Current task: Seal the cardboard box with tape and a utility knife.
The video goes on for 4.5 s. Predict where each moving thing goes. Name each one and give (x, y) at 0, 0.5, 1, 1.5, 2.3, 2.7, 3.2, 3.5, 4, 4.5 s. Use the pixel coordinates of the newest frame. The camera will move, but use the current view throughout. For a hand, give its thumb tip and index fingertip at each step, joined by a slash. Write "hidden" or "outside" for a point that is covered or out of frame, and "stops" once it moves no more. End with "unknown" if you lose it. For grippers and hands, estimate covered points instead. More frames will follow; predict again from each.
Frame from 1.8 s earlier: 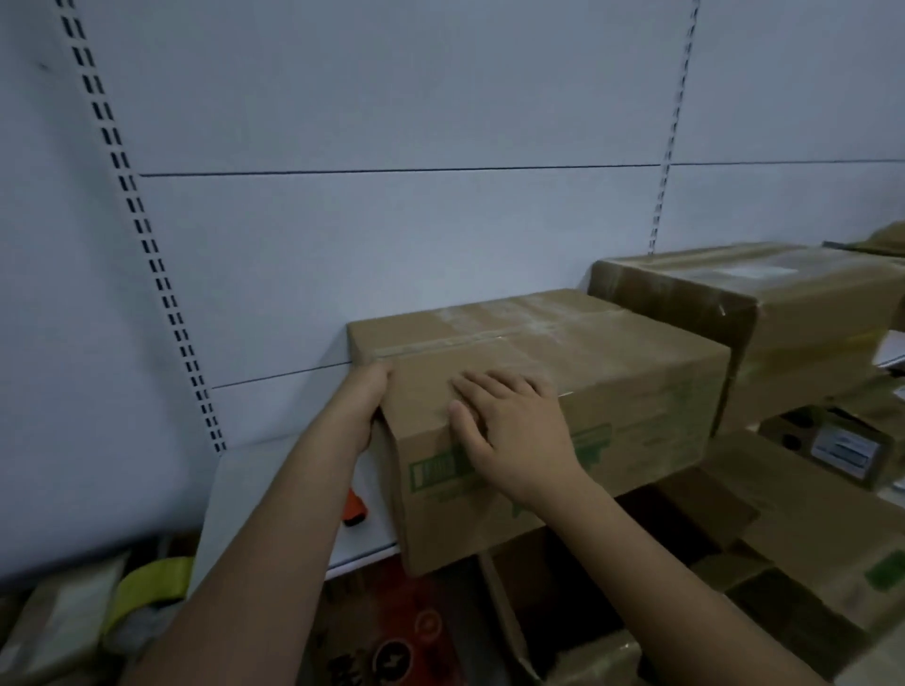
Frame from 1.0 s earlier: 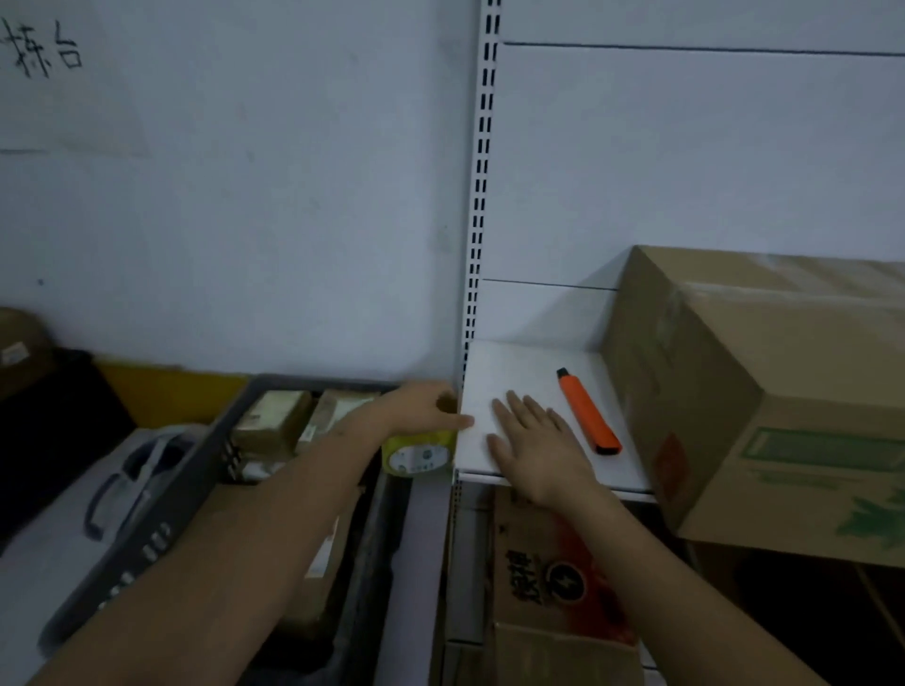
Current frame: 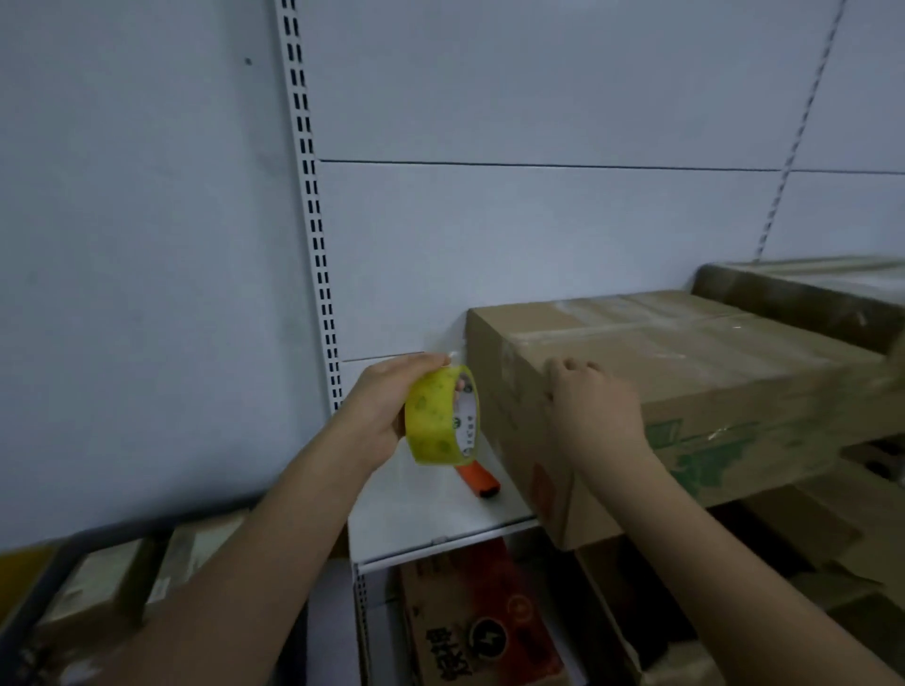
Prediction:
yellow tape roll: (443, 414) (478, 394) (492, 366) (469, 325) (481, 299) (487, 306) (471, 329) (462, 305) (480, 309) (518, 343)
left hand: (448, 363)/(453, 363) (477, 343)/(492, 354) (455, 342)/(482, 347) (446, 305)/(469, 311) (474, 317)/(473, 316) (468, 309)/(464, 313) (473, 325)/(480, 319) unknown
right hand: (557, 389)/(557, 378) (462, 430)/(491, 422) (480, 409)/(488, 402) (464, 348)/(470, 349) (480, 318)/(489, 304) (471, 305)/(480, 278) (474, 339)/(487, 337) (479, 322)/(494, 327) (484, 310)/(500, 320) (504, 319)/(535, 338)

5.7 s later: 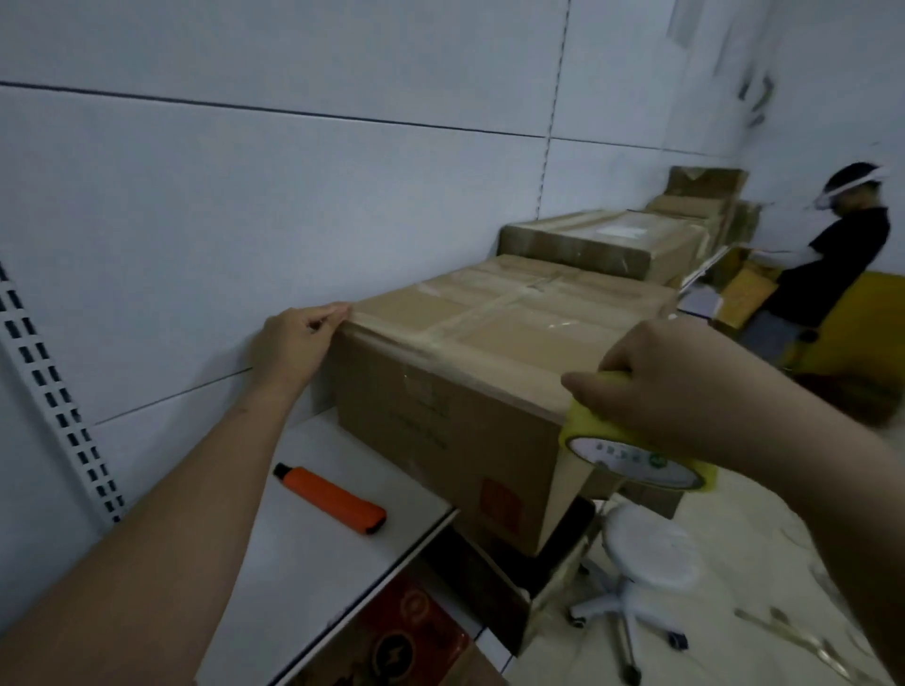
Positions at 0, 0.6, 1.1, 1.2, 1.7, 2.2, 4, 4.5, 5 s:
yellow tape roll: (636, 441) (612, 439) (580, 452) (585, 451) (609, 456) (609, 456) (609, 486) (618, 473) (622, 484)
orange utility knife: (331, 499) (331, 499) (331, 499) (331, 499) (331, 499) (331, 499) (459, 333) (521, 367) (601, 411)
left hand: (343, 306)/(342, 302) (348, 306)/(341, 303) (415, 332)/(407, 300) (487, 359)/(492, 323) (578, 365)/(572, 346) (504, 363)/(506, 366) (532, 443)/(537, 444) (537, 440)/(552, 430) (542, 449)/(557, 440)
right hand: (551, 371)/(623, 416) (584, 392)/(631, 447) (575, 410)/(575, 348) (574, 414)/(557, 364) (567, 330)/(530, 332) (530, 341)/(500, 342) (471, 341)/(462, 331) unknown

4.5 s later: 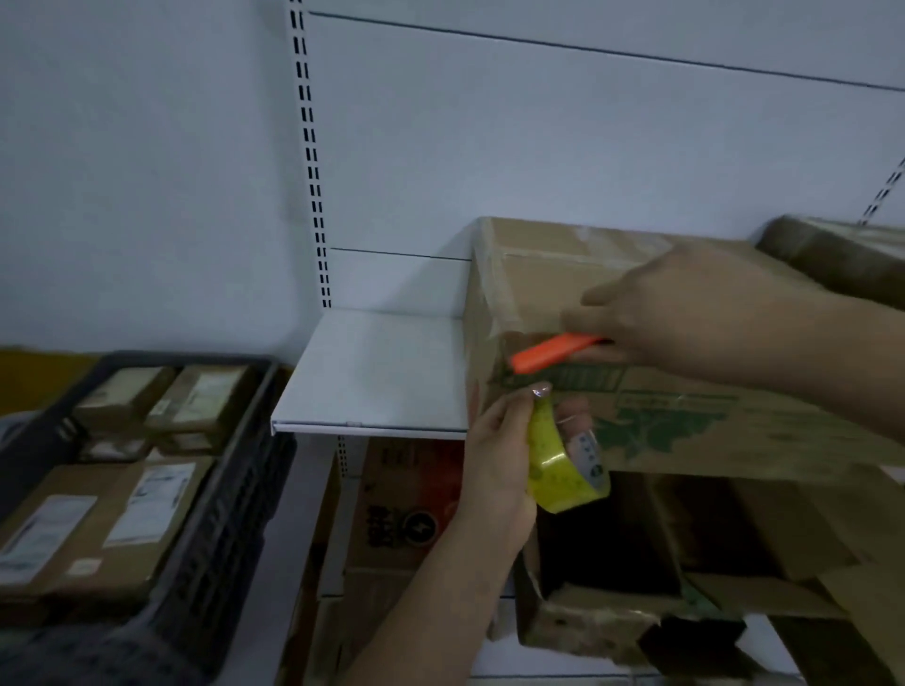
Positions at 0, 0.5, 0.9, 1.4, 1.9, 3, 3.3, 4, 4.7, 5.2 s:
cardboard box with green leaf print: (672, 347) (672, 347) (672, 347) (645, 360) (512, 353) (504, 356) stops
yellow tape roll: (566, 455) (563, 469) (534, 496) (456, 412) (259, 364) outside outside outside (897, 240) outside
orange utility knife: (518, 296) (531, 352) (716, 308) (758, 305) (794, 311) (804, 393) stops
left hand: (536, 393)/(555, 394) (536, 405)/(557, 407) (523, 430)/(546, 441) (443, 373)/(470, 363) (275, 341)/(280, 330) (901, 219)/(882, 245) (879, 236)/(851, 258) (845, 209)/(846, 210) (834, 222)/(813, 135) outside/(879, 231)

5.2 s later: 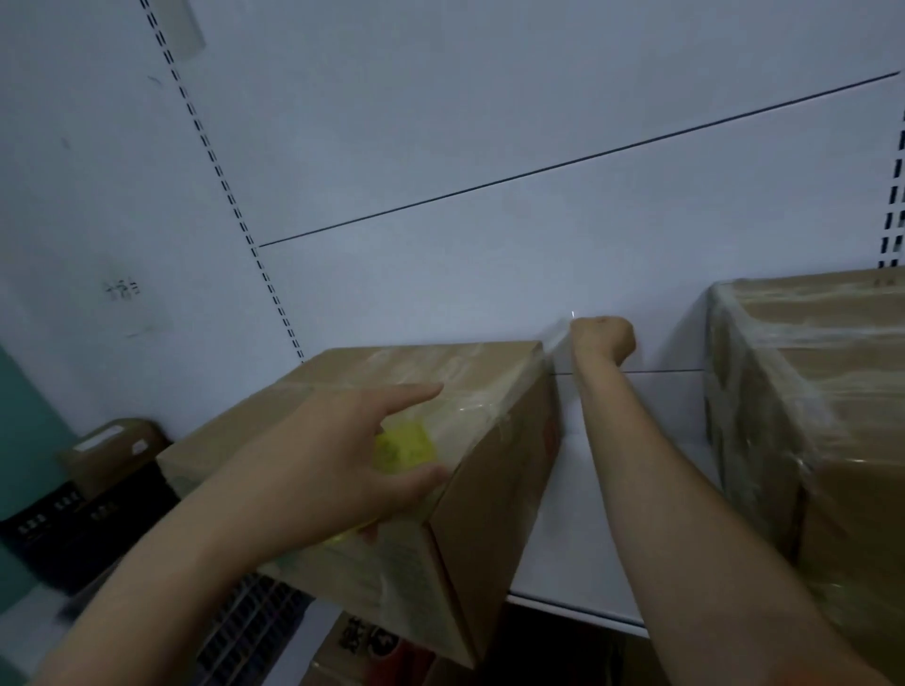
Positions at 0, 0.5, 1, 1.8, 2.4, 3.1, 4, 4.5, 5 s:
yellow tape roll: (389, 467) (346, 494) (369, 516) (351, 536) outside (288, 672) (274, 667) outside outside
orange utility knife: (621, 552) (621, 552) (621, 552) (621, 552) (621, 552) (621, 552) (621, 552) (601, 504) (562, 636)
left hand: (463, 465)/(460, 370) (464, 450)/(434, 378) (483, 443)/(451, 460) (487, 441)/(450, 478) (403, 550)/(381, 461) (411, 559)/(394, 464) (409, 552)/(374, 496) (426, 568)/(427, 571) (420, 578)/(424, 598)
right hand: (595, 312)/(586, 324) (552, 333)/(552, 336) (540, 337)/(556, 343) (531, 336)/(543, 342) (541, 345)/(541, 345) (511, 366)/(504, 357) (421, 504)/(403, 455) (642, 529)/(648, 518) (631, 674)/(617, 620)

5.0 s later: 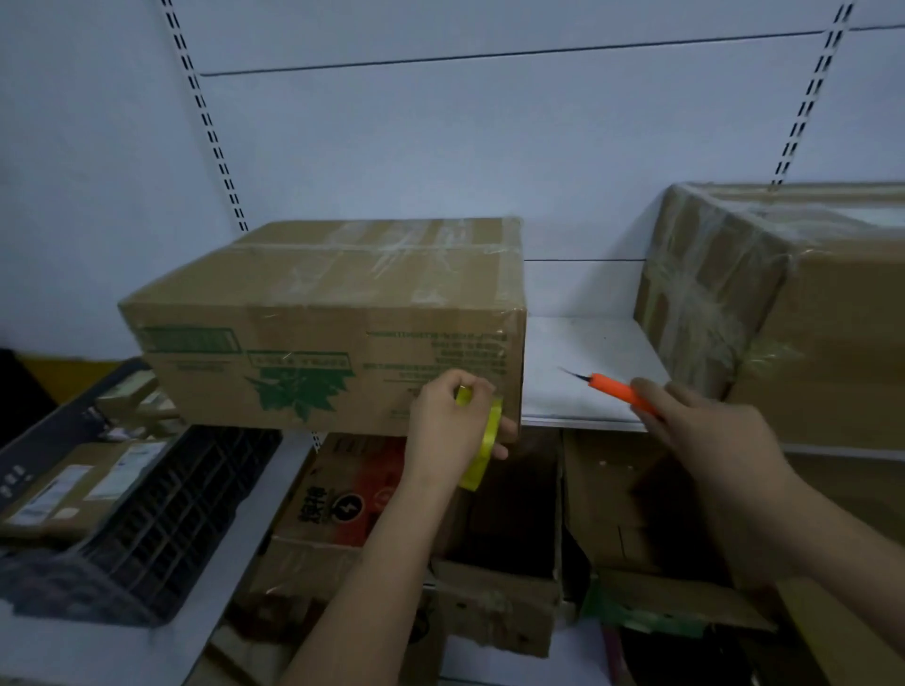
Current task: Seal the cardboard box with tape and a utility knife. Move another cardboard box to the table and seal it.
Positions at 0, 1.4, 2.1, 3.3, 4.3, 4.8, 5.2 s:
cardboard box with green leaf print: (339, 322) (339, 322) (339, 322) (367, 334) (336, 245) (347, 295) (316, 256)
yellow tape roll: (477, 436) (586, 514) (576, 470) stops
orange utility knife: (622, 392) (604, 382) stops
left hand: (488, 381)/(494, 394) (591, 466)/(601, 462) (564, 411)/(558, 413) (264, 336)/(272, 326) outside (107, 305)/(117, 320) (22, 293)/(15, 308)
right hand: (641, 429)/(638, 393) (584, 443)/(587, 449) (575, 407)/(585, 399) (499, 308)/(481, 294) (574, 145)/(513, 167) (478, 252)/(487, 252) (454, 233)/(466, 215)

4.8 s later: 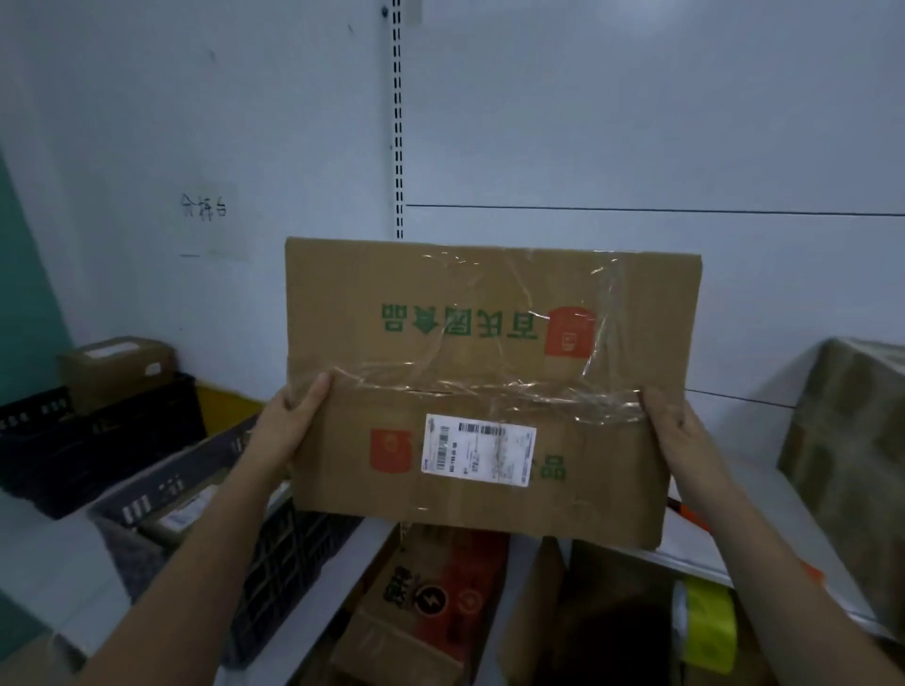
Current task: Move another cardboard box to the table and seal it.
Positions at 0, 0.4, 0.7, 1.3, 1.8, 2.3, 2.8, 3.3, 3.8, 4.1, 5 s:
cardboard box with green leaf print: (488, 389) (471, 352) (452, 420) (551, 421) stops
plain cardboard box with old tape and white label: (853, 460) (853, 460) (853, 460) (853, 460) (853, 460) outside outside outside outside outside outside
left hand: (332, 369)/(319, 378) (279, 350)/(265, 358) (335, 386)/(288, 394) (525, 351)/(534, 336) outside outside outside outside outside outside outside
right hand: (639, 379)/(637, 377) (615, 358)/(621, 341) (590, 376)/(601, 356) (667, 381)/(677, 357) outside outside outside outside outside unknown

